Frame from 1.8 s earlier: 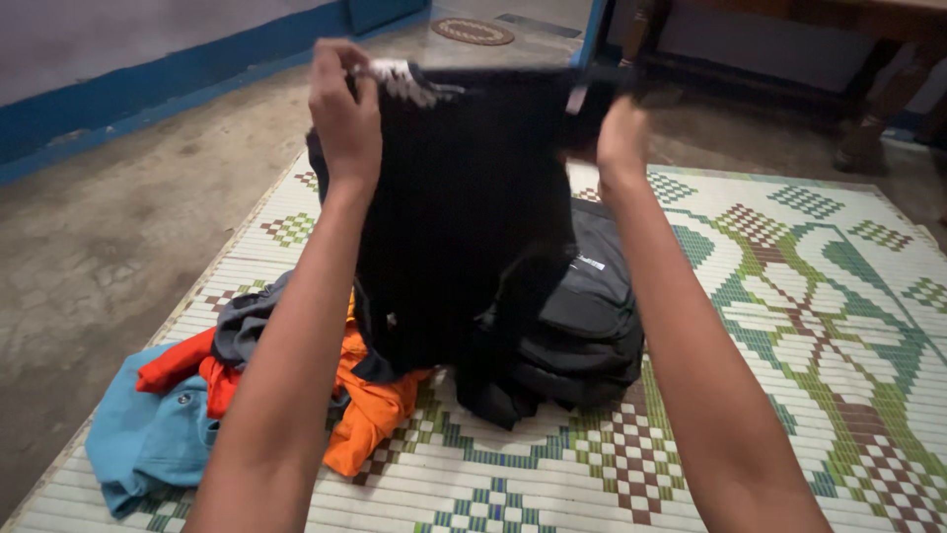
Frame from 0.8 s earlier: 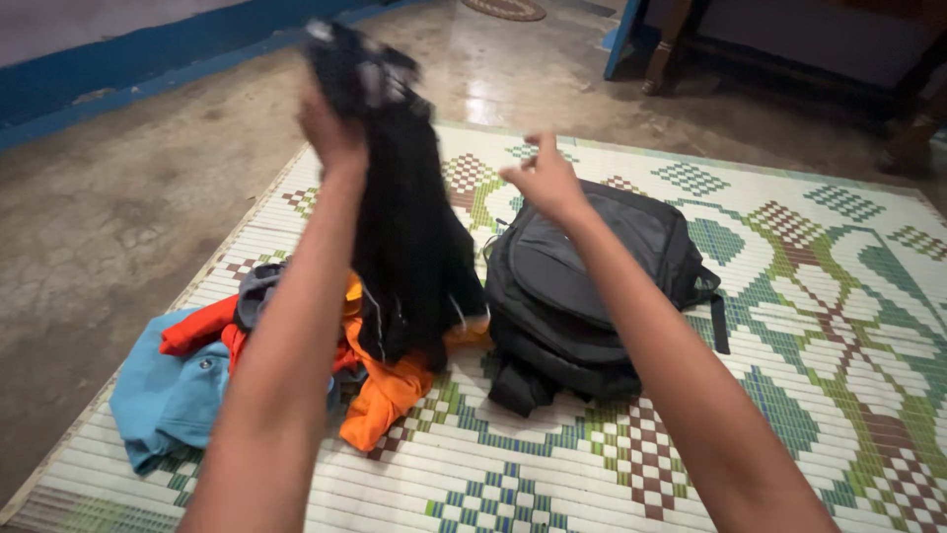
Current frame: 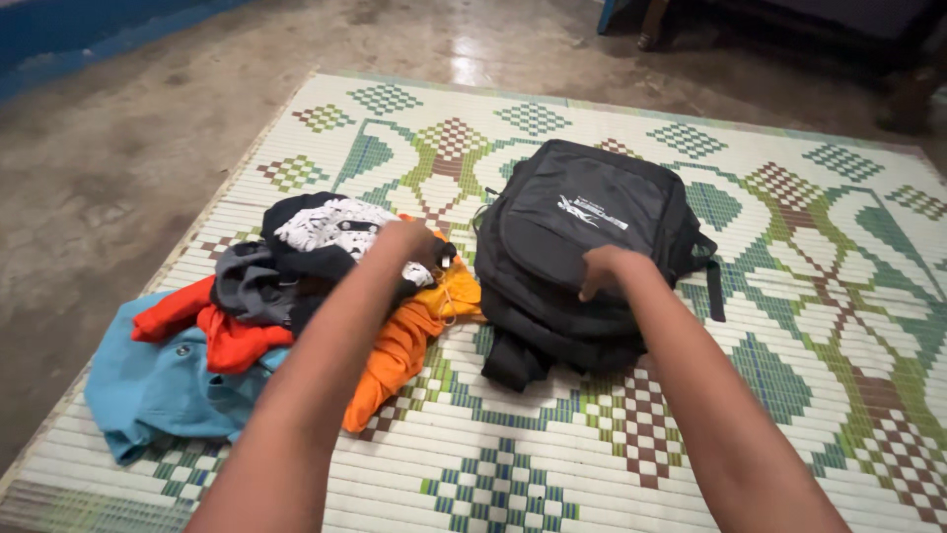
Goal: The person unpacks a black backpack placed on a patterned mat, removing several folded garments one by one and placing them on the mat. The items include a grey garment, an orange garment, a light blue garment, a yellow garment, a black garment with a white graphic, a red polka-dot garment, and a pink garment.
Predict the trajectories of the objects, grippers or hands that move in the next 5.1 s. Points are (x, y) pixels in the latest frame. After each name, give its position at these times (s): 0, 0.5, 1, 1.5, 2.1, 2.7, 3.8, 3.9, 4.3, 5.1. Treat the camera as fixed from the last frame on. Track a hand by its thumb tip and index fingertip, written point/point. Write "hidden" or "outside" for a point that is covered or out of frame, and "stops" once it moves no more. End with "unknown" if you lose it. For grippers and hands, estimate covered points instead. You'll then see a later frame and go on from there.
black garment with white pattern: (337, 249) (356, 254) stops
yellow buttoned garment: hidden hidden (574, 273) (574, 273) (565, 265) (574, 281) (556, 330) (559, 328) (544, 305) (458, 217)
black backpack: (584, 259) (595, 245) (594, 241) (594, 229) (598, 221) (615, 255) stops
left hand: (430, 271)/(424, 253) (516, 322)/(528, 302) (527, 286)/(545, 249) (561, 256)/(564, 219) (545, 271)/(564, 231) (533, 263)/(545, 241) (514, 310)/(520, 291) (516, 299)/(523, 278) (518, 262)/(520, 246) (411, 115)/(404, 104)
right hand: (585, 301)/(591, 280) (554, 322)/(573, 284) (595, 230)/(605, 229) (590, 287)/(589, 282) (582, 286)/(585, 279) (581, 220)/(582, 219) (550, 312)/(546, 300) (549, 300)/(541, 284) (549, 249)/(559, 250) (499, 167)/(510, 164)

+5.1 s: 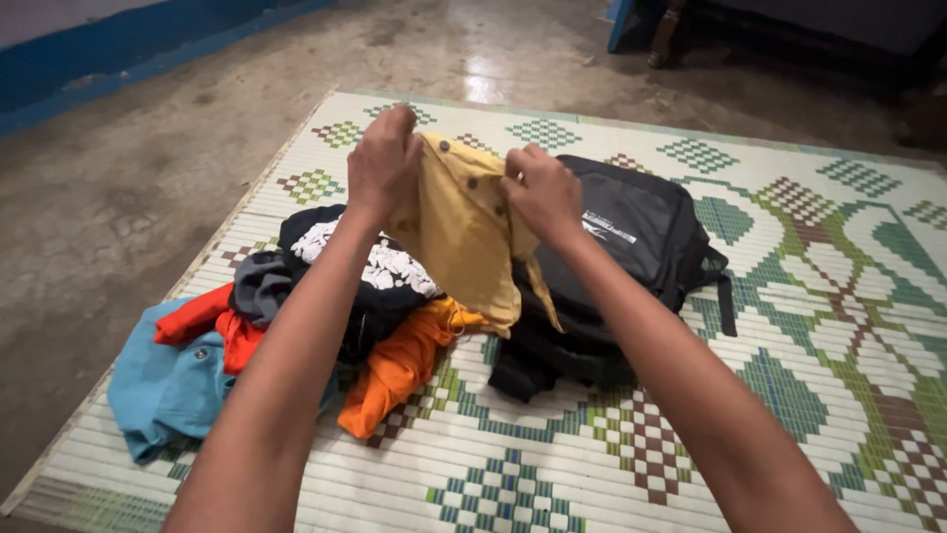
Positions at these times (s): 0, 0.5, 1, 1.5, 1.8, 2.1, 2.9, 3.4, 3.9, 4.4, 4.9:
yellow buttoned garment: (462, 230) (477, 221) (462, 181) (443, 257) (455, 220) (465, 197) (492, 230) (469, 181) (290, 165) (344, 241) (344, 241)
black backpack: (607, 269) (607, 269) (607, 269) (607, 269) (607, 269) (607, 269) (607, 269) (607, 269) (607, 269) (607, 269) (590, 251)
left hand: (419, 133)/(412, 123) (447, 97)/(441, 89) (440, 47)/(423, 27) (454, 146)/(444, 139) (456, 77)/(448, 70) (442, 25)/(444, 33) (433, 190)/(430, 179) (389, 83)/(382, 66) (243, 51)/outside (462, 222)/(460, 208) (510, 337)/(524, 323)
right hand: (502, 182)/(514, 179) (538, 124)/(550, 130) (553, 68)/(561, 69) (523, 126)/(526, 118) (504, 246)/(520, 228) (508, 190)/(522, 193) (504, 123)/(502, 127) (516, 103)/(524, 119) (520, 267)/(537, 259) (542, 299)/(552, 284) (585, 322)/(595, 321)

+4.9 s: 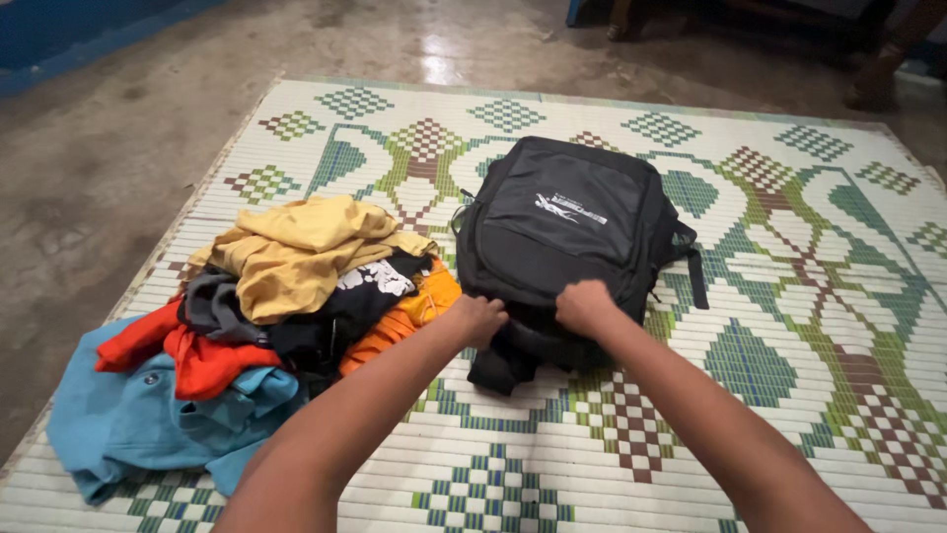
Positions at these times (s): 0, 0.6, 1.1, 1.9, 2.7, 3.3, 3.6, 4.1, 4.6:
red polka-dot garment: hidden (562, 257) (562, 257) (535, 276) (466, 226) (461, 213) (467, 242) (485, 249) (457, 251)
black backpack: (562, 249) (567, 243) (566, 229) (574, 229) (578, 259) stops
left hand: (484, 337)/(499, 320) (517, 279)/(532, 246) (537, 233)/(552, 200) (532, 248)/(542, 221) (465, 149)/(474, 156) (420, 120)/(397, 113) (425, 119)/(400, 95) (446, 124)/(477, 130) (387, 97)/(390, 79)
right hand: (560, 314)/(570, 313) (593, 239)/(597, 229) (585, 295)/(580, 274) (548, 272)/(549, 263) (536, 170)/(546, 153) (490, 184)/(486, 184) (496, 155)/(485, 178) (516, 84)/(494, 94) (529, 314)/(536, 294)

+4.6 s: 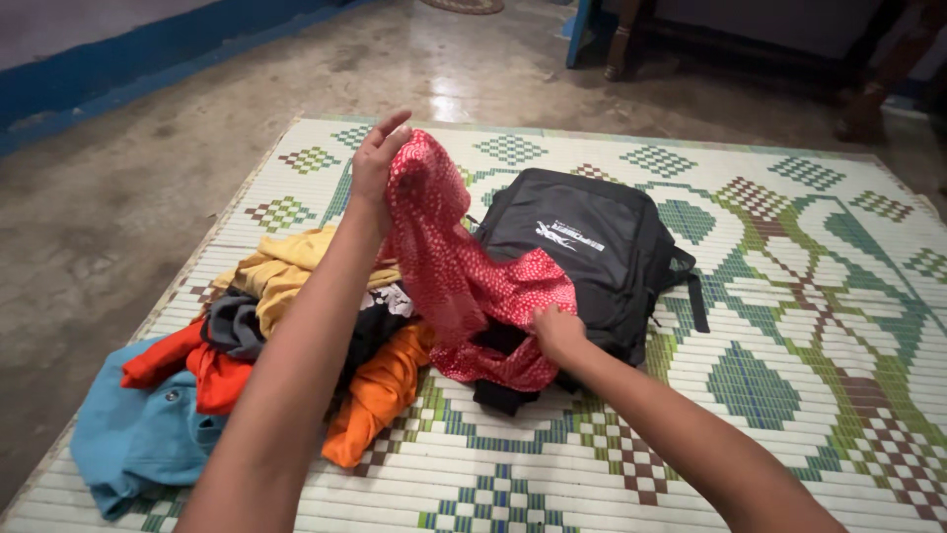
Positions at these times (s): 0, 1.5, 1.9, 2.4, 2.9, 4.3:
red polka-dot garment: (466, 274) (324, 256) (323, 260) (340, 258) stops
black backpack: (570, 269) (570, 269) (570, 269) (565, 268) (564, 262) (569, 243)
left hand: (404, 133)/(407, 117) (336, 223)/(285, 204) (401, 258)/(386, 261) (475, 290)/(474, 280) (495, 318)/(501, 303) (564, 257)/(570, 227)
right hand: (536, 337)/(544, 318) (520, 328)/(527, 310) (538, 348)/(549, 329) (557, 339)/(569, 333) (586, 248)/(600, 256) (563, 283)/(568, 272)

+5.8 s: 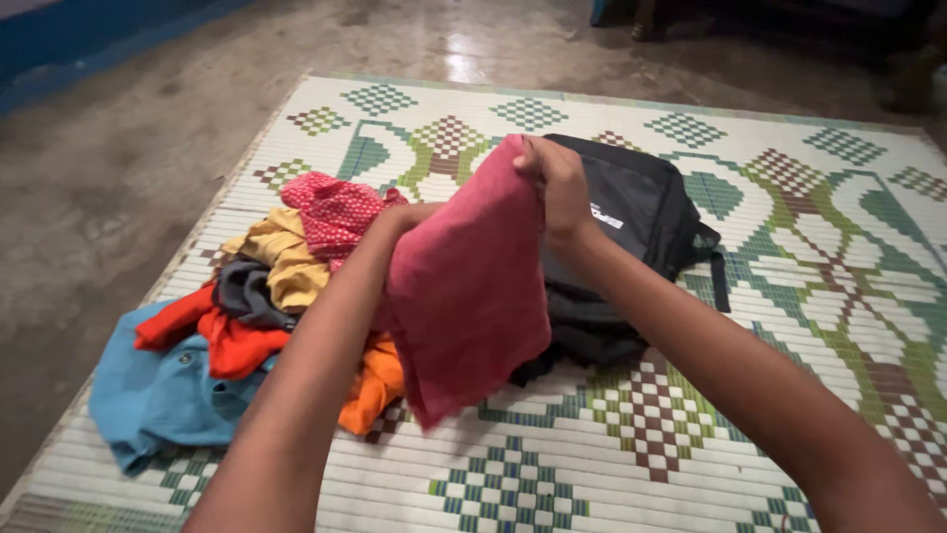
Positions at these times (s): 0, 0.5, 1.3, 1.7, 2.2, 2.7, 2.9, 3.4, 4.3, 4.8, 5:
pink garment: (471, 289) (437, 250) (459, 300) (457, 301) (457, 274) (480, 205) (486, 207) (475, 210) (464, 199) (395, 156) (335, 147)
left hand: (465, 215)/(476, 223) (378, 97)/(379, 110) (440, 251)/(438, 250) (454, 299)/(441, 281) (428, 176)/(423, 178) (436, 84)/(428, 82) (406, 112)/(403, 99) (381, 106)/(386, 101) (337, 85)/(352, 72) (323, 28)/(329, 8) (284, 82)/(275, 58)
right hand: (527, 157)/(536, 173) (526, 155)/(531, 166) (488, 301)/(493, 269) (486, 263)/(495, 260) (527, 193)/(535, 207) (544, 128)/(545, 137) (542, 78)/(549, 91) (569, 47)/(564, 58) (620, 45)/(599, 46) (492, 148)/(491, 146) (556, 273)/(565, 262)

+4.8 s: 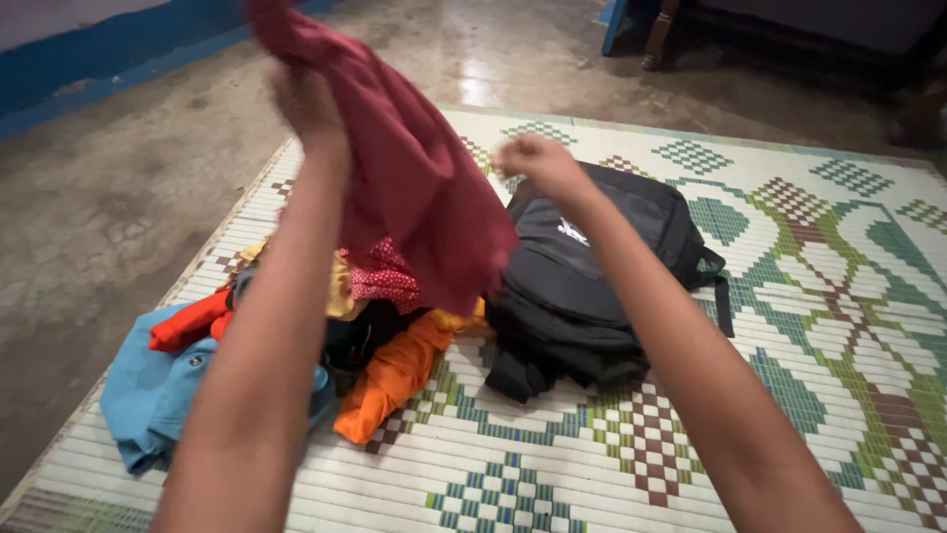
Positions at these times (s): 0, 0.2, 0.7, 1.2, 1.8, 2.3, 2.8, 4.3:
pink garment: (407, 170) (349, 160) (336, 250) stops
black backpack: (592, 274) (592, 274) (583, 249) (585, 225) (594, 230) (594, 233) (591, 243) (596, 269)
left hand: (345, 48)/(351, 30) (304, 96)/(297, 74) (460, 269)/(459, 266) (549, 275)/(567, 237) (589, 220)/(597, 193) (568, 236)/(591, 207) (560, 244)/(584, 214) (492, 187)/(509, 191)
right hand: (501, 165)/(500, 163) (560, 289)/(570, 278) (582, 339)/(582, 309) (653, 200)/(664, 198) (586, 289)/(588, 275) (570, 265)/(571, 245) (568, 267)/(570, 249) (587, 196)/(572, 204)

